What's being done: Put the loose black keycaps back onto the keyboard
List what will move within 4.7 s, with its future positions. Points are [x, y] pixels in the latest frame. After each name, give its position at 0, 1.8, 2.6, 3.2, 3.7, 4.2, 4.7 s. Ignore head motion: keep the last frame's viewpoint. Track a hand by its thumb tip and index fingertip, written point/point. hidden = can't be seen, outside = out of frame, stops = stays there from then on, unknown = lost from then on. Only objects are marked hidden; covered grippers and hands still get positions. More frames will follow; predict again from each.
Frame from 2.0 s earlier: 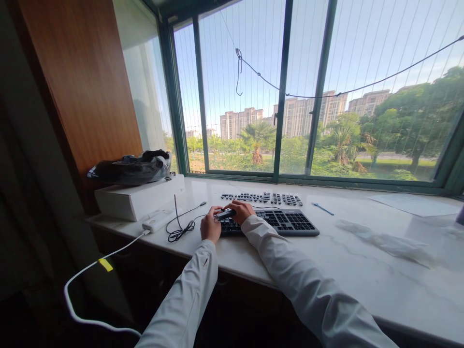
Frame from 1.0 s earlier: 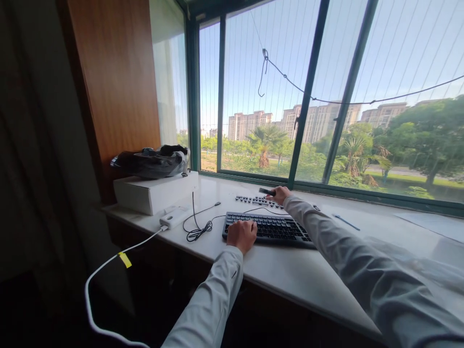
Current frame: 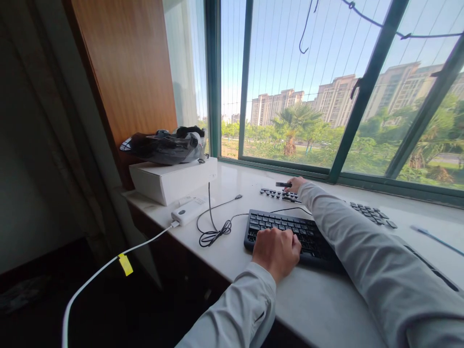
black keycap prying tool: [283, 185] [316, 201] [302, 203] [298, 200] [299, 201] [296, 200] [288, 200]
left hand: [296, 237]/[291, 244] [276, 226]/[274, 225] [272, 226]/[272, 224] stops
right hand: [285, 192]/[286, 189] [303, 187]/[300, 205] [286, 193]/[289, 207] [282, 195]/[286, 206] [283, 194]/[286, 206] [283, 192]/[285, 209] [271, 200]/[283, 215]

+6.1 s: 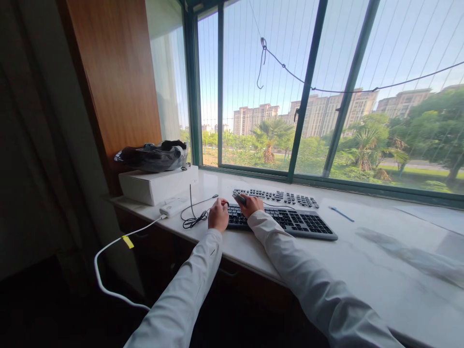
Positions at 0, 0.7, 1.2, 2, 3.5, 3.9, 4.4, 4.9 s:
black keycap prying tool: [240, 199] [233, 208] [234, 205] [237, 202] [248, 186] [258, 180] [247, 183] [246, 186]
left hand: [226, 204]/[227, 203] [227, 202]/[228, 200] [224, 204]/[230, 199] [227, 201]/[228, 199] [229, 201]/[232, 205] [242, 208]/[239, 217] [243, 211]/[241, 220] [242, 212]/[240, 221]
right hand: [236, 200]/[239, 203] [236, 208]/[231, 199] [239, 207]/[233, 200] [235, 205]/[233, 199] [244, 189]/[247, 187] [255, 187]/[259, 185] [249, 188]/[251, 186] [249, 190]/[251, 188]

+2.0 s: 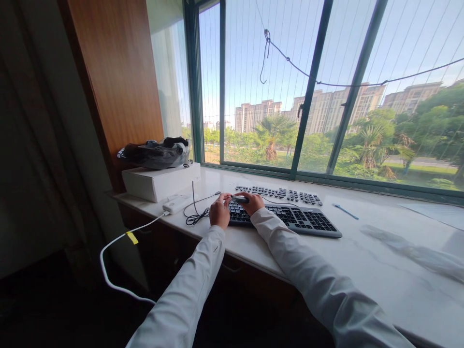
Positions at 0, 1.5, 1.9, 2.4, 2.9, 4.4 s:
black keycap prying tool: [240, 199] [251, 183] [260, 177] [249, 180] [248, 183] [257, 184]
left hand: [229, 198]/[231, 196] [232, 197]/[234, 202] [245, 205]/[242, 213] [246, 208]/[244, 216] [245, 209]/[243, 218] [235, 202]/[234, 207]
right hand: [238, 202]/[236, 196] [247, 186]/[250, 184] [258, 184]/[261, 182] [252, 185]/[253, 183] [251, 187]/[253, 185] [247, 184]/[246, 189]

